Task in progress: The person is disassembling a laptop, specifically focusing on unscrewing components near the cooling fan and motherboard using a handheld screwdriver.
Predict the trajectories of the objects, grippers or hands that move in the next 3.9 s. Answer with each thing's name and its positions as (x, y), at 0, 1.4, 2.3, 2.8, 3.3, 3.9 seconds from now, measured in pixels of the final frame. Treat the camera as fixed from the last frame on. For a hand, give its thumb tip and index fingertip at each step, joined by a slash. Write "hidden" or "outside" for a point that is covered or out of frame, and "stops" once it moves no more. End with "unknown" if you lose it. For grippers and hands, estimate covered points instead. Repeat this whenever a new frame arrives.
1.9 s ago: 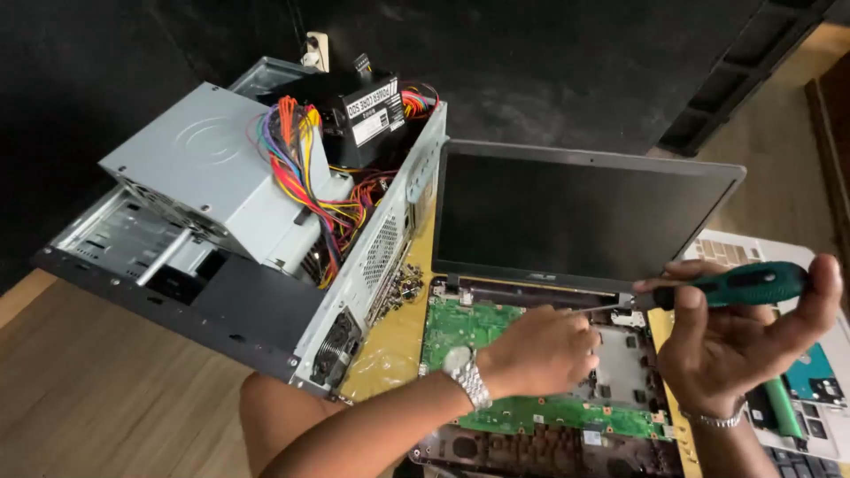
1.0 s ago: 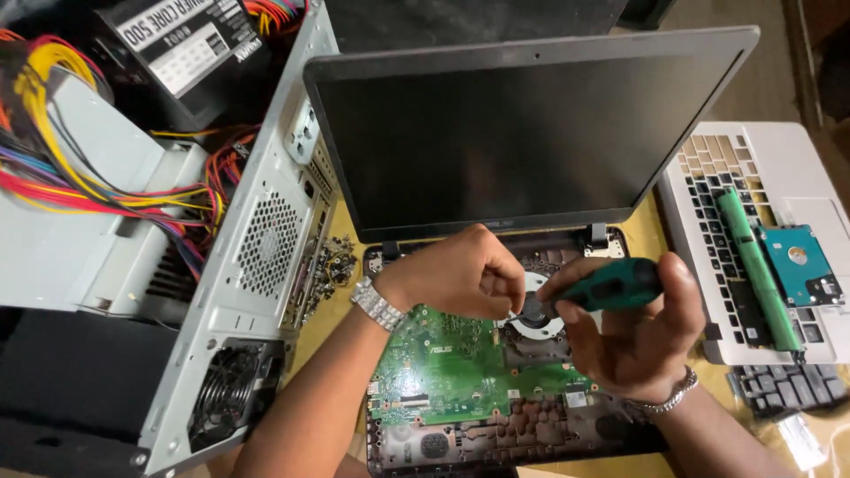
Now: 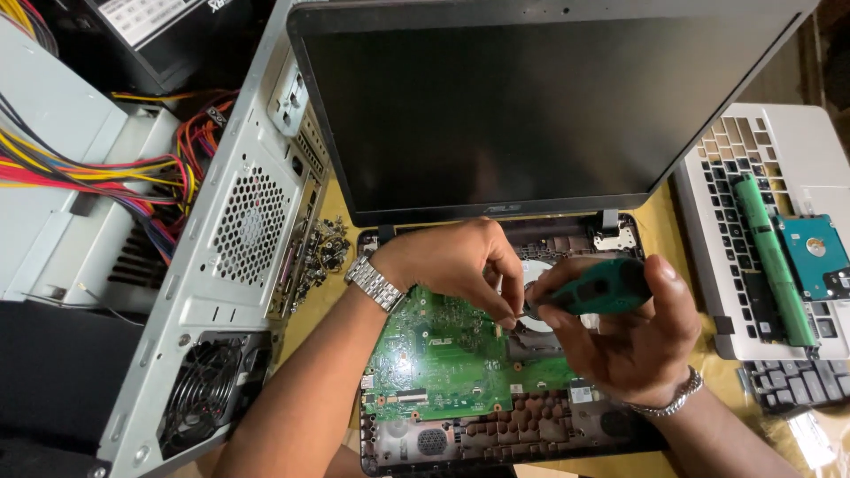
green-handled screwdriver: (594, 289) (584, 290) (587, 305) (585, 313) (601, 298) (589, 311)
left hand: (511, 331)/(513, 316) (536, 324)/(557, 304) (532, 327)/(549, 299) (534, 332)/(543, 303) (540, 324)/(566, 303) (533, 343)/(549, 313)
right hand: (546, 314)/(646, 271) (586, 320)/(630, 257) (538, 332)/(633, 266) (542, 334)/(638, 269) (567, 320)/(663, 265) (559, 337)/(679, 299)

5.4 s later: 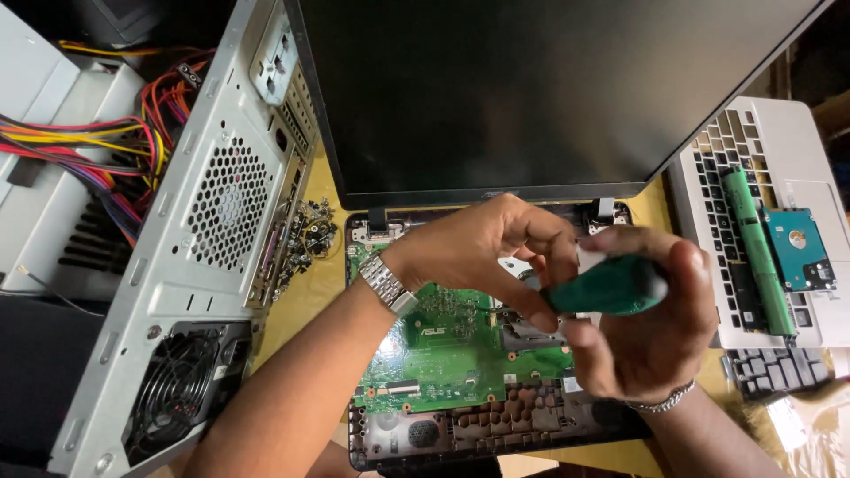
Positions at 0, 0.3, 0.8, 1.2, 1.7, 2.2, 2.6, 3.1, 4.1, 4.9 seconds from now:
green-handled screwdriver: (603, 287) (599, 284) (602, 264) (601, 268) (603, 273) (583, 214) (549, 164) (545, 131) (587, 245) (638, 353)
left hand: (547, 328)/(556, 293) (545, 325)/(562, 285) (548, 314)/(569, 291) (550, 317)/(577, 288) (548, 323)/(583, 288) (554, 284)/(563, 244) (533, 241)/(530, 204) (553, 220)/(547, 183) (564, 301)/(571, 256) (499, 396)/(511, 340)
right hand: (577, 316)/(686, 250) (582, 308)/(678, 250) (582, 295)/(676, 238) (589, 291)/(672, 242) (577, 298)/(676, 250) (633, 272)/(696, 201) (540, 298)/(552, 298) (522, 313)/(527, 311) (639, 296)/(686, 204) (589, 359)/(637, 308)

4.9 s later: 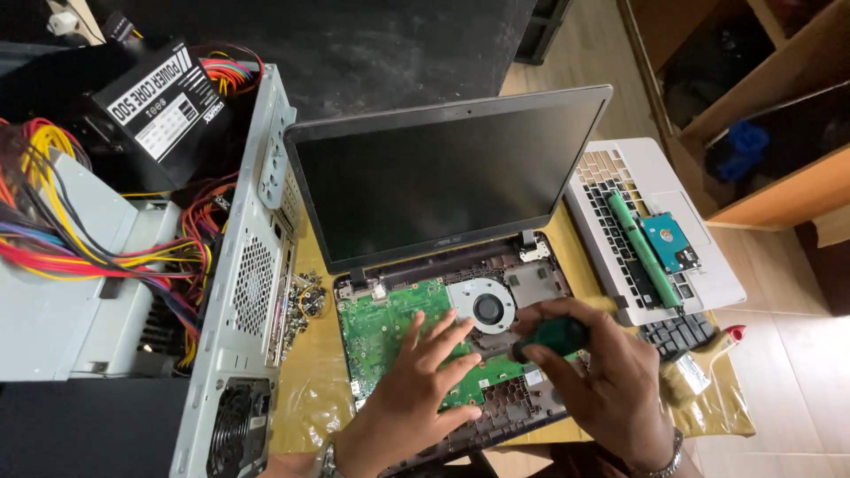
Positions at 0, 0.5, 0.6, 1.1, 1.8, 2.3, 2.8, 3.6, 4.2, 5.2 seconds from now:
left hand: (479, 411)/(478, 362) (477, 410)/(477, 361) (475, 412)/(477, 362) (472, 407)/(471, 362) (430, 401)/(418, 363) (420, 398)/(408, 366) (416, 395)/(408, 365) (434, 423)/(415, 351) stops
right hand: (523, 353)/(543, 307) (541, 340)/(547, 298) (549, 346)/(557, 287) (524, 346)/(538, 312) (556, 360)/(550, 315) (574, 350)/(563, 316) (577, 353)/(566, 309) (565, 349)/(565, 307) (566, 345)/(571, 307) (536, 341)/(564, 297)

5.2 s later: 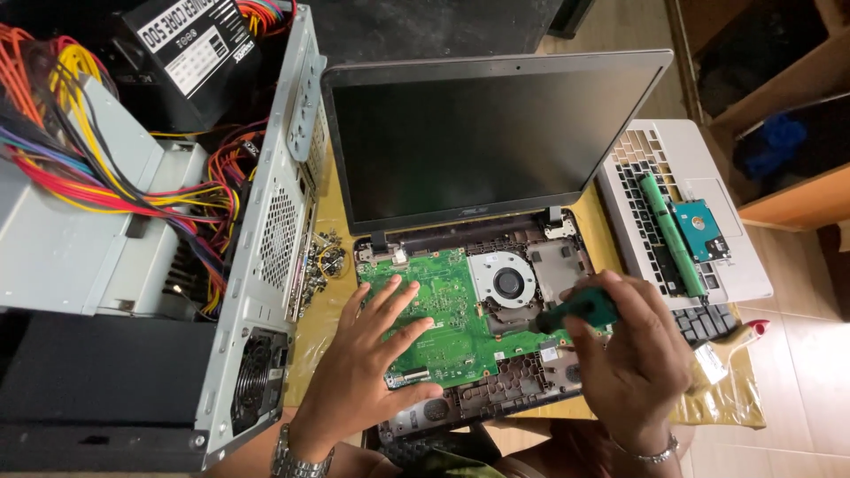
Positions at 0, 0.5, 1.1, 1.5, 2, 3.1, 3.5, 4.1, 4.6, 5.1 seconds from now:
green-handled screwdriver: (578, 311) (569, 347) (559, 366) (554, 360) (555, 357) (559, 356) (564, 352) (566, 357) (552, 362) (500, 376)
left hand: (446, 388)/(433, 323) (446, 386)/(432, 324) (445, 385)/(431, 324) (444, 383)/(430, 323) (443, 383)/(429, 323) (441, 391)/(433, 324) (423, 404)/(416, 348) (418, 392)/(414, 347) stops
right hand: (562, 318)/(601, 275) (563, 369)/(597, 310) (551, 372)/(585, 351) (587, 382)/(573, 339) (584, 378)/(575, 330) (577, 378)/(580, 334) (594, 370)/(597, 324) (586, 379)/(599, 331) (562, 401)/(577, 346) (505, 398)/(531, 357)

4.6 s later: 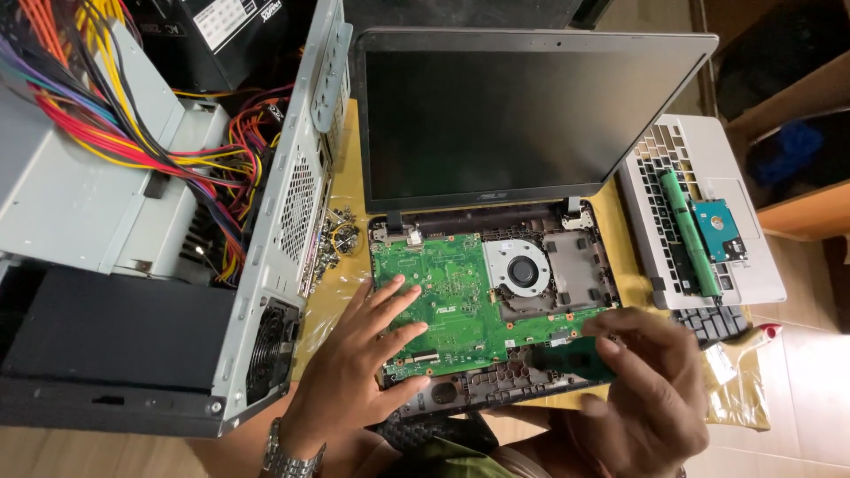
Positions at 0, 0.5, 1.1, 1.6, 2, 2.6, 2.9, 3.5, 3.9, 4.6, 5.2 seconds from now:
green-handled screwdriver: (574, 358) (520, 368) (511, 367) (523, 375) (501, 374) (498, 365) (491, 364) (497, 353) (501, 349) (482, 358) (469, 362)
right hand: (581, 398)/(601, 345) (521, 391)/(555, 352) (518, 391)/(543, 352) (537, 405)/(559, 362) (506, 416)/(524, 359) (510, 383)/(526, 341) (523, 394)/(512, 339) (525, 376)/(518, 325) (493, 372)/(519, 320) (506, 381)/(490, 334) (450, 408)/(481, 341)

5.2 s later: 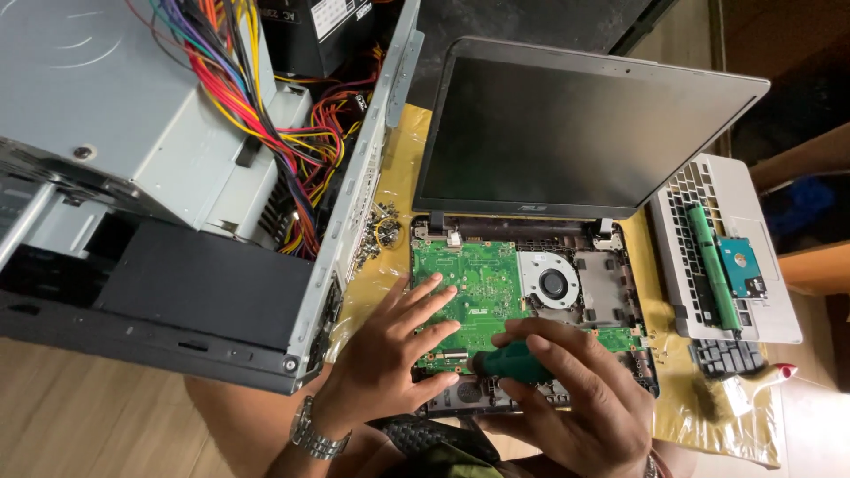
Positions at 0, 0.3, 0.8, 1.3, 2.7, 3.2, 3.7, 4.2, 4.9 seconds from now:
green-handled screwdriver: (511, 361) (501, 353) (482, 355) (477, 346) (471, 363) (465, 359) (468, 352) (468, 354) (691, 360)
left hand: (455, 372)/(456, 328) (454, 372)/(456, 328) (452, 371)/(456, 325) (463, 380)/(460, 326) (480, 388)/(464, 346) (466, 382)/(472, 330) (473, 386)/(467, 329) (495, 402)/(476, 336) (515, 404)/(505, 345)
right hand: (484, 403)/(529, 342) (481, 383)/(518, 329) (494, 386)/(487, 334) (490, 371)/(485, 315) (457, 392)/(466, 343) (490, 394)/(461, 347) (456, 381)/(456, 350) (442, 397)/(468, 363) (676, 375)/(737, 345)

